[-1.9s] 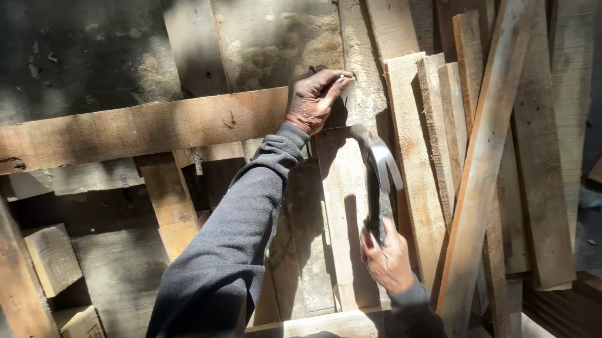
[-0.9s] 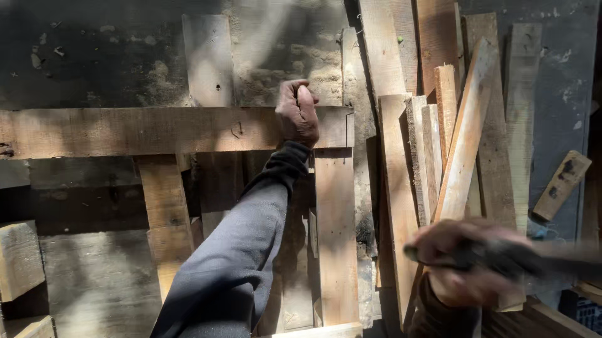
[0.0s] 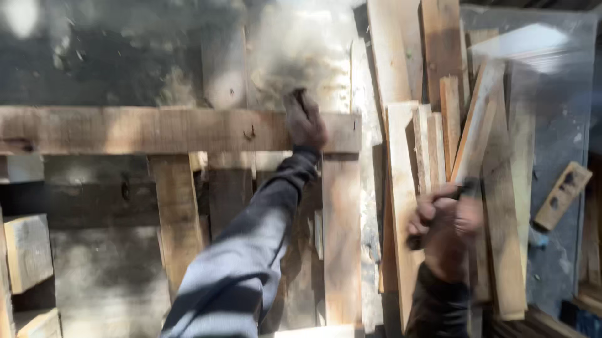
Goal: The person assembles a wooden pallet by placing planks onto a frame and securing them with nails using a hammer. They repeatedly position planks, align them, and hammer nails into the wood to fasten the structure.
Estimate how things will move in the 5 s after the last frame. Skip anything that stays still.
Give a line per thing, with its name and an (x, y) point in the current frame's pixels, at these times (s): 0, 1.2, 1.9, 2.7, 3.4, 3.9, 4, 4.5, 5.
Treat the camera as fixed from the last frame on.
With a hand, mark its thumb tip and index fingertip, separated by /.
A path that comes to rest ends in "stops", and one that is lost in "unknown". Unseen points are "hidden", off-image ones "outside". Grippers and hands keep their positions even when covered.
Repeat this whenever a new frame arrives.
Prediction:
claw hammer with black grip: (484, 141) (308, 149) (103, 177) (111, 182) (128, 179) (40, 147) outside (131, 179) (83, 200)
bunch of nails: (299, 96) (227, 195) outside outside outside outside outside outside hidden
reddish plank with a dark crack: (169, 131) (169, 131) (169, 131) (169, 131) (169, 131) (169, 131) (169, 131) (169, 131) (130, 119)
left hand: (309, 95)/(307, 91) (214, 173)/(218, 173) outside outside outside outside outside outside (2, 112)/(17, 102)
right hand: (443, 214)/(435, 211) (309, 184)/(311, 191) (105, 212)/(130, 217) (104, 219)/(127, 227) (122, 225)/(138, 231) (34, 207)/(62, 204) outside/(11, 196) (117, 226)/(140, 225) (89, 226)/(78, 241)

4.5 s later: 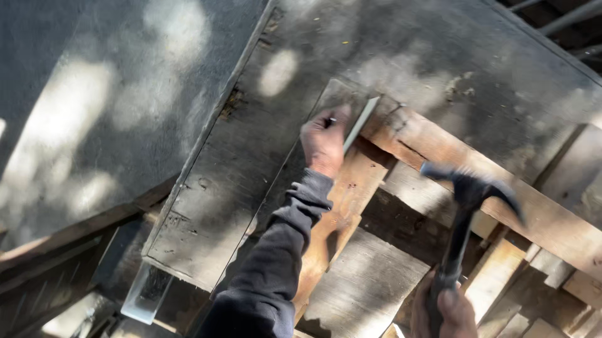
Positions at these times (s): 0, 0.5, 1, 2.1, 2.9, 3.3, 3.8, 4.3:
claw hammer with black grip: (459, 239) (397, 226) (401, 277) (421, 199) outside outside outside outside
reddish plank with a dark crack: (522, 208) (512, 199) (521, 210) stops
left hand: (346, 105)/(345, 104) (388, 118)/(384, 104) (382, 117)/(394, 100) (365, 71)/(363, 79) (349, 76)/(344, 80) (348, 74)/(341, 80) (344, 75)/(338, 83) (348, 80)/(343, 87)
right hand: (446, 285)/(426, 273) (395, 255)/(381, 262) (383, 317)/(392, 307) (403, 235)/(405, 239) (506, 265)/(491, 236) outside outside outside/(565, 234)

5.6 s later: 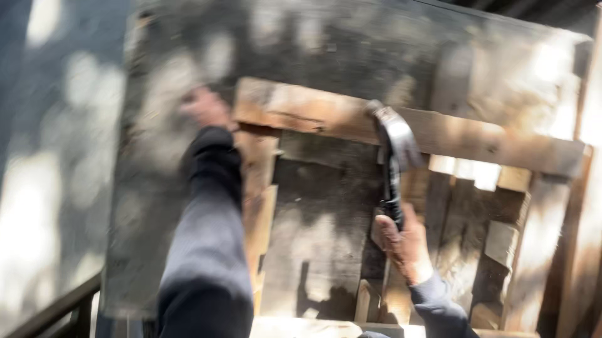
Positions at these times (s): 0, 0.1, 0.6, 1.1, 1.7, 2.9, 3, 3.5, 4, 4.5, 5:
claw hammer with black grip: (391, 174) (392, 181) (368, 218) (401, 187) (394, 212) (442, 211) (438, 218) (521, 206) (478, 279) outside outside
bunch of nails: hidden (204, 100) (343, 108) hidden hidden (393, 98) (399, 106) (402, 95) hidden hidden hidden
left hand: (193, 82)/(203, 90) (185, 86)/(191, 84) (354, 84)/(349, 88) (352, 81)/(348, 88) (352, 83)/(347, 90) (408, 97)/(405, 99) (411, 103)/(406, 105) (419, 88)/(408, 95) unknown
right hand: (380, 214)/(386, 209) (399, 213)/(393, 216) (400, 256)/(406, 240) (446, 216)/(447, 206) (422, 255)/(427, 246) (435, 242)/(437, 231) (425, 247)/(426, 235) (529, 254)/(536, 244) (491, 333)/(492, 325) outside outside

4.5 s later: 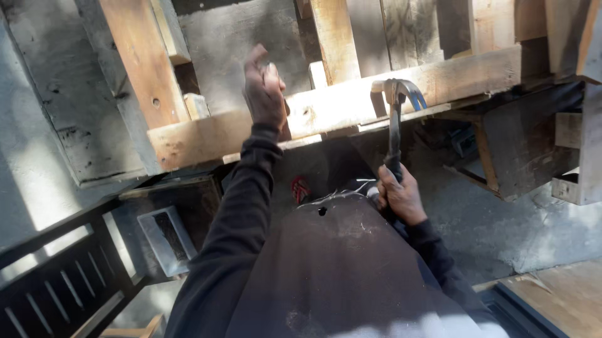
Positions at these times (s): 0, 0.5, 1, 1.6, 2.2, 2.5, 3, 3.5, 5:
claw hammer with black grip: (395, 136) (393, 134) (404, 117) (433, 81) (477, 99) (448, 106) outside outside outside
left hand: (267, 68)/(267, 59) (350, 109)/(341, 108) (343, 111)/(335, 107) (352, 119)/(342, 103) (359, 119)/(346, 104) (331, 97)/(329, 88) outside outside outside
right hand: (382, 167)/(382, 173) (381, 159)/(378, 166) (392, 150)/(390, 156) (429, 115)/(426, 124) (467, 126)/(466, 138) (433, 142)/(430, 145) outside outside outside

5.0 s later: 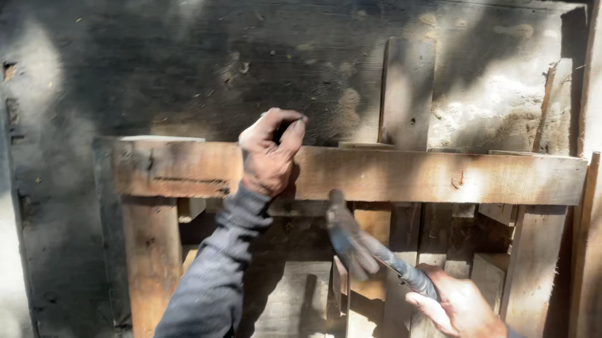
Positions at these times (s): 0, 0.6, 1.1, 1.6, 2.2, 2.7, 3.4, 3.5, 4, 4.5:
claw hammer with black grip: (381, 255) (383, 237) (415, 228) (430, 225) (431, 214) (426, 216) outside outside outside (398, 206)
bunch of nails: (281, 131) hidden hidden hidden (338, 125) (310, 119) (312, 124) (312, 122) (315, 122) hidden
steel nail: hidden (358, 141) (386, 147) (389, 143) (386, 146) (386, 146) (386, 146) (386, 146) hidden hidden
left hand: (300, 121)/(301, 120) (356, 150)/(356, 141) (383, 152)/(385, 142) (389, 150)/(389, 137) (350, 115)/(349, 108) (316, 109)/(313, 104) (319, 115)/(317, 110) (320, 113)/(318, 108) (323, 113)/(317, 109) (314, 116)/(315, 111)
right hand: (411, 294)/(416, 275) (382, 276)/(385, 268) (405, 267)/(407, 266) (425, 268)/(421, 269) (447, 263)/(438, 264) (458, 265)/(448, 258) (582, 295)/(569, 288) outside outside (403, 246)/(404, 241)

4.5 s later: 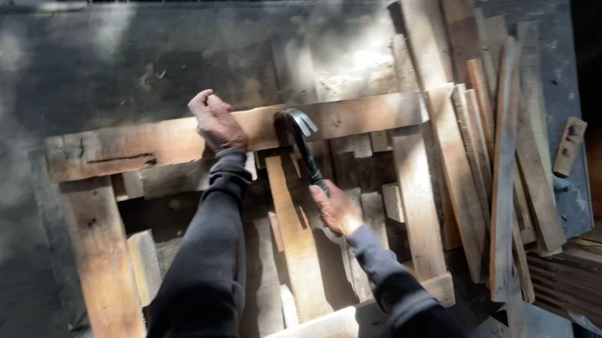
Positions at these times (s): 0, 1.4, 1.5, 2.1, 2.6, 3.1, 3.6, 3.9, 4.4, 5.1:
claw hammer with black grip: (309, 161) (348, 328) (348, 328) (347, 320) stops
long plank, one grey face and one orange face: (504, 164) (504, 164) (504, 164) (548, 191) (541, 191) (298, 230) (296, 232) (301, 212) (287, 210) (271, 186)
left hand: (218, 99)/(219, 96) outside/(313, 324) outside/(317, 322) (345, 319)/(337, 304) (410, 294)/(402, 283) (323, 250)/(319, 250) (205, 249)/(211, 249) (201, 229)/(193, 229) (224, 233)/(229, 244) (294, 231)/(301, 232)
right hand: (318, 190)/(322, 189) (366, 331)/(363, 313) (365, 331)/(363, 312) (466, 257)/(494, 241) (480, 264)/(495, 232) (383, 229)/(371, 214) (417, 208)/(418, 198) (412, 177)/(413, 171) (414, 180)/(417, 173) (411, 167)/(413, 159)

